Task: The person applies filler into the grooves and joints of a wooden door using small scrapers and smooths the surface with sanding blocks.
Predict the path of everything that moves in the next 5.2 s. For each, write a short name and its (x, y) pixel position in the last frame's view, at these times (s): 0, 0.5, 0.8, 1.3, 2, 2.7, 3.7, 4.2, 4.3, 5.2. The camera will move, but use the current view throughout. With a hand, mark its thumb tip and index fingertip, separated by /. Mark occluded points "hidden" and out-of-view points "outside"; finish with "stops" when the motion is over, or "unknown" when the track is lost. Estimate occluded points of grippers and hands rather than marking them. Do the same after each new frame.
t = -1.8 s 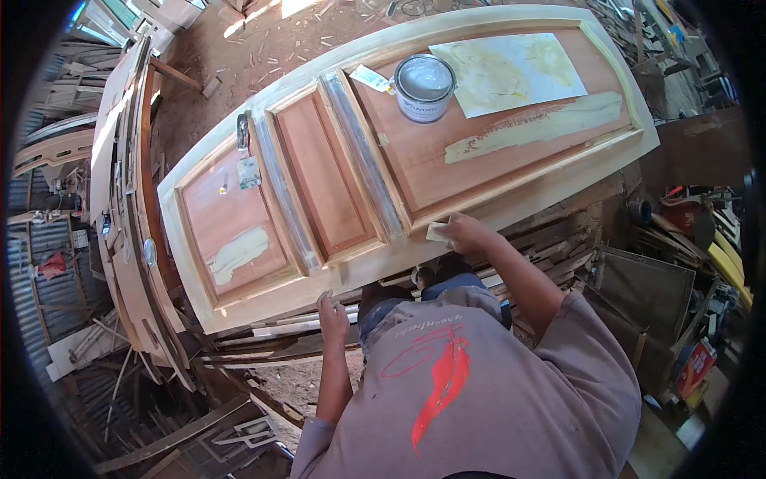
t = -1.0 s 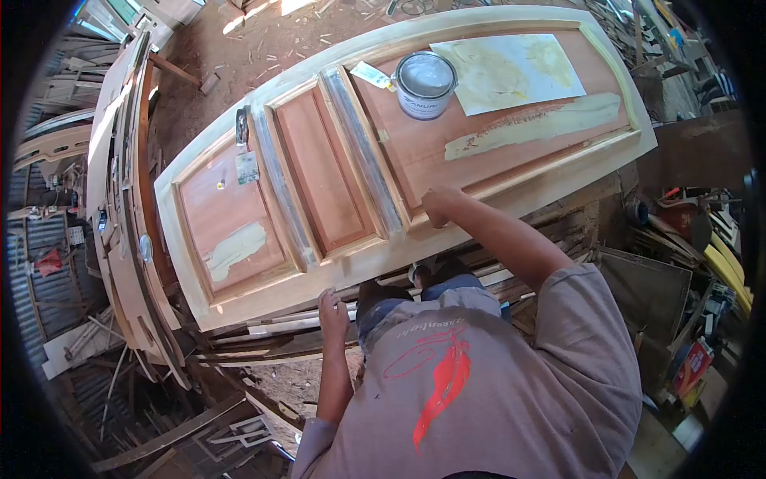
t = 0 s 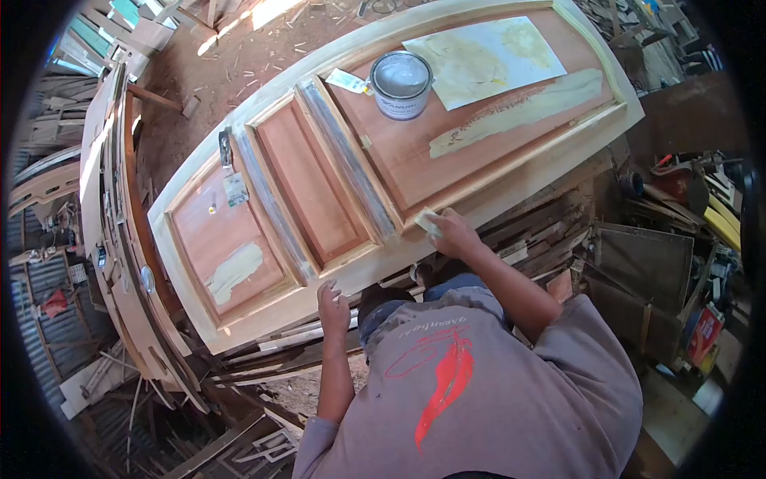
small flat filler scraper: (429, 223) (416, 223) (424, 226) (426, 226) (431, 228) hidden (496, 190) (504, 186) (494, 189) (386, 238)
left hand: (340, 299)/(333, 281) (334, 293)/(329, 275) (325, 290)/(320, 272) (324, 282)/(323, 262) (322, 276)/(321, 256) (344, 282)/(341, 259) (346, 294)/(341, 270) (332, 296)/(329, 273) (328, 294)/(325, 271) (312, 304)/(304, 286)
right hand: (431, 237)/(429, 217) (416, 228)/(427, 222) (420, 240)/(425, 220) (420, 237)/(428, 221) (426, 237)/(434, 231) (461, 199)/(473, 195) (493, 197)/(496, 188) (498, 186)/(504, 186) (490, 191)/(495, 190) (385, 248)/(387, 235)

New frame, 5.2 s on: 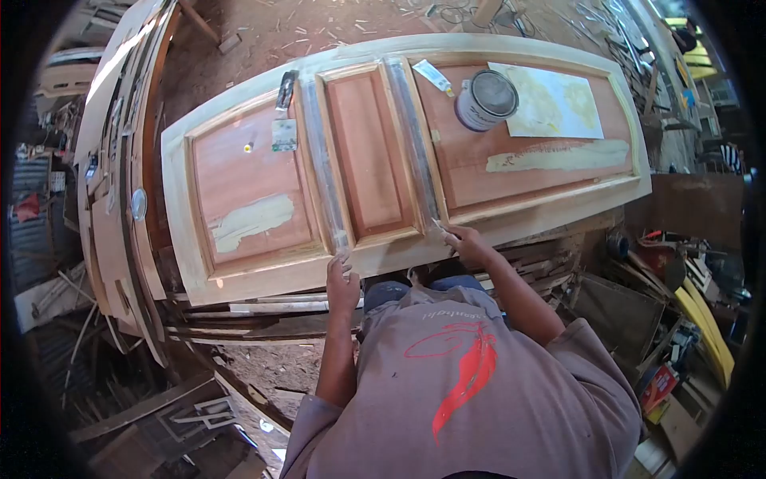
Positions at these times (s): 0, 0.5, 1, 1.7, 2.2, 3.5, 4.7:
small flat filler scraper: (443, 229) (416, 233) (413, 240) (300, 224) (301, 230) (306, 240) (304, 242)
left hand: (351, 274)/(345, 254) (335, 284)/(326, 268) (338, 291)/(329, 276) (275, 268)/(262, 275) stops
right hand: (442, 237)/(441, 226) (421, 251)/(426, 241) (411, 246)/(411, 235) (302, 220)/(299, 215) (301, 223)/(297, 222) (304, 233)/(301, 232) (302, 238)/(300, 237)

